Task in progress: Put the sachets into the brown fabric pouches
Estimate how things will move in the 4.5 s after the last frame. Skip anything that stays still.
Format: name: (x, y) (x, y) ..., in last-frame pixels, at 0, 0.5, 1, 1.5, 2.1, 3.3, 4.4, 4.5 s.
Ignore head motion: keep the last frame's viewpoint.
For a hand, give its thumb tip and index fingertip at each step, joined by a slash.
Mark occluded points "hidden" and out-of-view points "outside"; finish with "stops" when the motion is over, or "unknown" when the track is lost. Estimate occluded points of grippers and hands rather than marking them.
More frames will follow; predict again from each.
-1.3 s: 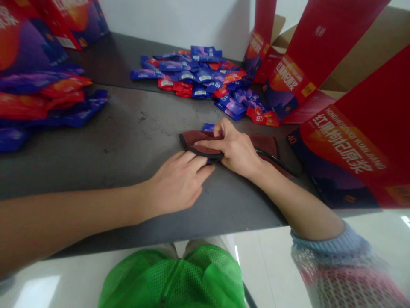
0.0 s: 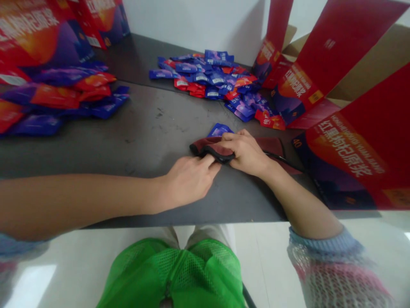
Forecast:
brown fabric pouch with black trim: (234, 148) (256, 135) (251, 133) (241, 152) (262, 139) (257, 138) (252, 139) (252, 138)
blue-purple sachet: (218, 135) (217, 142) (218, 141) (219, 137) (216, 141) (215, 142) outside hidden
left hand: (210, 173)/(219, 164) (209, 173)/(216, 164) (208, 172)/(216, 161) (209, 173)/(208, 171) (208, 169)/(213, 163) (205, 155)/(203, 150) outside/(23, 1) outside/(27, 13)
right hand: (225, 154)/(211, 152) (240, 133)/(229, 123) (242, 130)/(233, 121) (231, 158)/(217, 159) (240, 137)/(239, 138) (229, 141)/(234, 136) (228, 145)/(224, 136) (229, 145)/(224, 136)

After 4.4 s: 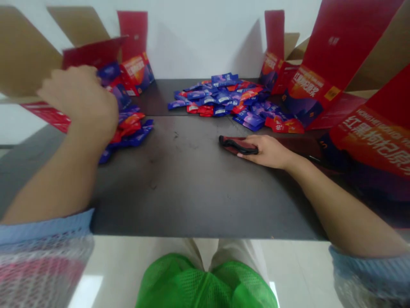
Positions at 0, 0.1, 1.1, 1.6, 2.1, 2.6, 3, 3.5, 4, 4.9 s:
brown fabric pouch with black trim: (263, 148) (262, 147) (264, 140) (289, 109) (273, 124) (263, 131) (258, 141) (233, 156) (244, 143) (237, 160)
blue-purple sachet: hidden hidden hidden (256, 118) (241, 135) (221, 157) (217, 159) (214, 144) (210, 166) (216, 144)
left hand: (104, 73)/(94, 85) (102, 77)/(95, 90) (191, 111)/(192, 112) (250, 128)/(258, 123) unknown
right hand: (238, 157)/(234, 149) (239, 156)/(234, 149) (250, 139)/(243, 136) (298, 102)/(294, 104) (270, 114)/(268, 117) (255, 123)/(254, 125) (247, 136)/(239, 130) (232, 170)/(205, 167) (233, 150)/(213, 149) (229, 170)/(208, 152)

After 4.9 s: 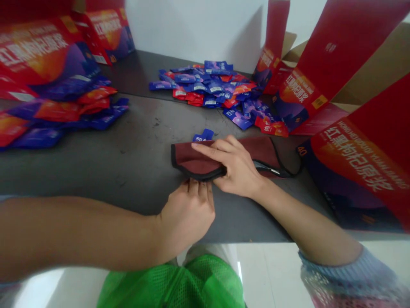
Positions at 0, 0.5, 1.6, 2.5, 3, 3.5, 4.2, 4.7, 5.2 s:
brown fabric pouch with black trim: (224, 158) (246, 152) (231, 150) (223, 156) (238, 146) (249, 151) (264, 140) (267, 127) (237, 158)
blue-purple sachet: (202, 139) (197, 155) (192, 163) (208, 138) (229, 131) (221, 133) (223, 138) (225, 141) hidden
left hand: (201, 196)/(204, 185) (203, 198)/(209, 176) (196, 197)/(206, 178) (198, 195)/(205, 181) (205, 178)/(204, 177) (202, 137)/(204, 122) unknown
right hand: (214, 169)/(193, 146) (223, 152)/(213, 139) (212, 158)/(190, 149) (201, 168)/(184, 163) (219, 153)/(198, 148) (239, 157)/(218, 155) (245, 136)/(235, 116) (265, 121)/(256, 103) (223, 169)/(195, 161)

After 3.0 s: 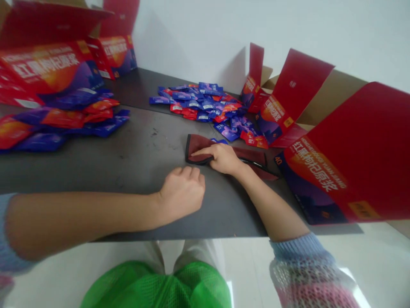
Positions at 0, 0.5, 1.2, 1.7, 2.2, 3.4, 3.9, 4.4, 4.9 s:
brown fabric pouch with black trim: (225, 155) (235, 159) (246, 150) (248, 139) (224, 165) (221, 160) (242, 153) (219, 166) (243, 156)
blue-purple sachet: (218, 142) (211, 143) (213, 147) (215, 150) hidden hidden (198, 164) (206, 148) (198, 165)
left hand: (197, 182)/(195, 181) (195, 146)/(197, 133) unknown
right hand: (210, 160)/(191, 156) (226, 163)/(208, 162) (232, 146)/(223, 130) (246, 135)/(239, 121) (212, 174)/(188, 166) (212, 166)/(188, 163) (230, 156)/(212, 150) (211, 171)/(194, 177) (232, 156)/(214, 150)

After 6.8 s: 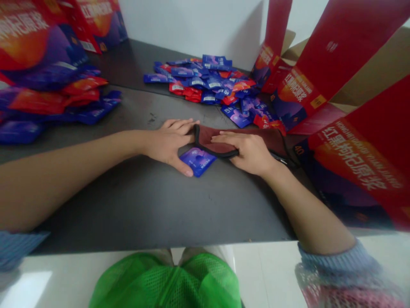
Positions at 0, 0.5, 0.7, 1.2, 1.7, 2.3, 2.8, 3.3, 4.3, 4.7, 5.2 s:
brown fabric pouch with black trim: (238, 143) (233, 144) (220, 149) (247, 145) (237, 145) (253, 140) (237, 145) (244, 143) (224, 149) (246, 139) (229, 137)
blue-purple sachet: (198, 160) (197, 157) (199, 155) (202, 150) (204, 153) (207, 148) (199, 155) (203, 151) stops
left hand: (190, 176)/(205, 134) (193, 170)/(206, 132) (192, 167)/(203, 130) (197, 163)/(205, 132) (199, 163)/(203, 127) (198, 161)/(202, 127) (198, 163)/(194, 101) (200, 160)/(203, 120) (195, 154)/(203, 127) (200, 160)/(205, 125) (201, 160)/(204, 127)
right hand: (228, 152)/(210, 141) (218, 154)/(203, 141) (212, 167)/(188, 153) (233, 142)/(226, 135) (227, 147)/(213, 134) (230, 139)/(225, 126) (229, 156)/(202, 133) (231, 157)/(208, 139) (214, 169)/(189, 156) (222, 149)/(210, 133) (229, 143)/(217, 122)

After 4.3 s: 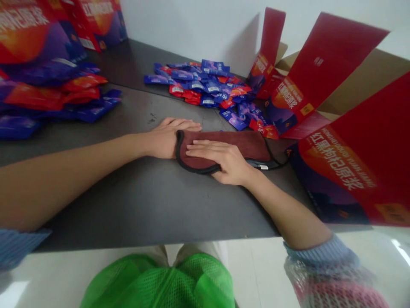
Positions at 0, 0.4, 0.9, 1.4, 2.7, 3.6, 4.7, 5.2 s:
brown fabric pouch with black trim: (223, 151) (243, 141) (227, 139) (226, 154) (238, 145) (237, 152) (239, 149) (254, 155)
blue-purple sachet: (203, 150) (203, 150) (204, 151) (204, 143) (203, 152) (216, 136) (206, 151) (208, 149)
left hand: (194, 155)/(202, 129) (199, 160)/(204, 127) (200, 160)/(203, 129) (197, 157)/(200, 128) (199, 160)/(202, 129) (198, 160)/(206, 130) (200, 160)/(207, 136) (198, 162)/(204, 138)
right hand: (212, 169)/(189, 156) (221, 151)/(209, 135) (228, 145)/(216, 125) (208, 171)/(198, 156) (222, 140)/(227, 136) (205, 164)/(205, 158) (220, 143)/(219, 143) (221, 143)/(222, 141)

